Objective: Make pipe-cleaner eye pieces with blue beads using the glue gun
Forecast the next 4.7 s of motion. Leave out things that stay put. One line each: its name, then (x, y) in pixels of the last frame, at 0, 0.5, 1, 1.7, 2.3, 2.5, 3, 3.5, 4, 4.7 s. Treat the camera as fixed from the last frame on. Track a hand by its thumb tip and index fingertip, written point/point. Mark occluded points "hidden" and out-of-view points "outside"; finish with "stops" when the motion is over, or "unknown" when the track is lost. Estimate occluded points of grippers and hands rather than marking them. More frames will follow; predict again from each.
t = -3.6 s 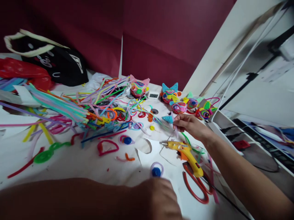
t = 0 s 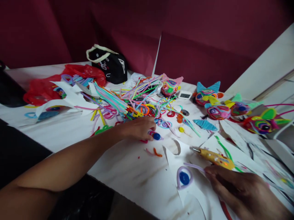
yellow hot glue gun: (220, 160) (220, 160) (220, 160) (220, 160) (220, 160) (220, 160) (223, 164) (227, 161) (239, 147) (252, 159)
pink and lavender eye piece with blue bead: (155, 136) (157, 137) (158, 136) (160, 133) (168, 130) (172, 130) (190, 142) (186, 143) (183, 140) (180, 140)
lavender pipe cleaner: (199, 168) (196, 168) (196, 168) (205, 161) (254, 136) (232, 143) stops
left hand: (151, 138)/(153, 134) (152, 138)/(157, 133) (151, 136)/(160, 134) (156, 137)/(161, 129) (170, 135)/(165, 123) (176, 136)/(170, 124) (196, 149)/(187, 131) (190, 147)/(186, 140) (187, 144)/(184, 140) (188, 147)/(181, 140)
right hand: (209, 180)/(202, 180) (209, 179)/(200, 176) (207, 179)/(198, 173) (212, 173)/(201, 165) (234, 130)/(228, 130) (236, 144)/(233, 140) (225, 173)/(230, 178) (230, 170)/(232, 175) (248, 159)/(242, 160) (234, 168)/(240, 164)

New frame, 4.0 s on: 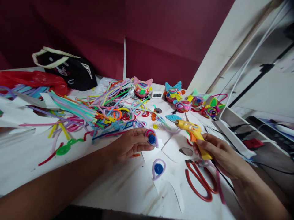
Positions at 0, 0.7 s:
yellow hot glue gun: (194, 133) (201, 139)
right hand: (197, 140)/(197, 142) (189, 150)/(194, 145)

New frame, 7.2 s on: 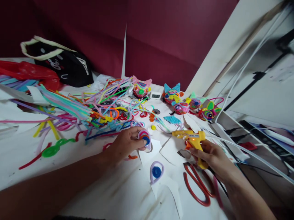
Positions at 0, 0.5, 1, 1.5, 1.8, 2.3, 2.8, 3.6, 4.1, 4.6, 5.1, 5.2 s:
yellow hot glue gun: (193, 140) (185, 146) (188, 148) stops
pink and lavender eye piece with blue bead: (145, 139) (145, 141) (146, 143) (147, 145) (148, 145) (151, 144) (151, 145) (152, 141) stops
left hand: (152, 142)/(147, 133) (153, 145)/(148, 137) (150, 150)/(150, 140) (150, 150)/(151, 142) (152, 151)/(151, 143) (154, 145)/(150, 148) (153, 146)/(150, 147) (155, 145)/(147, 150) (156, 145)/(149, 151) (154, 147)/(147, 154) stops
right hand: (188, 147)/(194, 150) (189, 149)/(191, 150) (150, 147)/(153, 148) (149, 144)/(153, 149) (150, 145)/(154, 150) (153, 144)/(156, 149) (150, 147)/(156, 150) (153, 145)/(156, 149) (154, 142)/(156, 149) (153, 145)/(156, 150) stops

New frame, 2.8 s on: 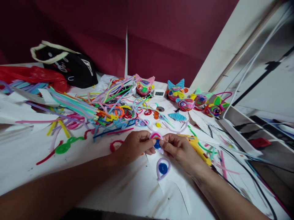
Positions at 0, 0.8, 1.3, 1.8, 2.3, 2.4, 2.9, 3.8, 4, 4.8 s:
pink and lavender eye piece with blue bead: (156, 141) (157, 138) (157, 136) (157, 137) (157, 139) (157, 138) (155, 141) (152, 149) stops
left hand: (158, 142)/(156, 144) (161, 141)/(153, 146) (162, 141)/(155, 147) (160, 143)/(153, 150) (159, 143)/(154, 150) (158, 143)/(153, 149) (158, 139)/(153, 145) (156, 139)/(153, 147) stops
right hand: (156, 143)/(162, 146) (159, 140)/(162, 145) (160, 138)/(162, 146) (158, 141)/(162, 146) (158, 141)/(162, 147) (158, 140)/(162, 147) (156, 147)/(160, 151) (154, 146)/(159, 156) (155, 146)/(159, 156) (155, 148)/(158, 157)

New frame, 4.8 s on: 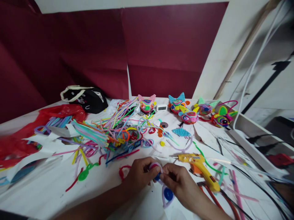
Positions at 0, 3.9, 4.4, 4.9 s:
pink and lavender eye piece with blue bead: (156, 172) (113, 175) stops
short red pipe cleaner: (75, 182) (77, 178) (75, 161) (182, 209)
left hand: (160, 168)/(157, 173) (77, 182)/(75, 182) (69, 171)/(68, 170) (177, 204)/(174, 207)

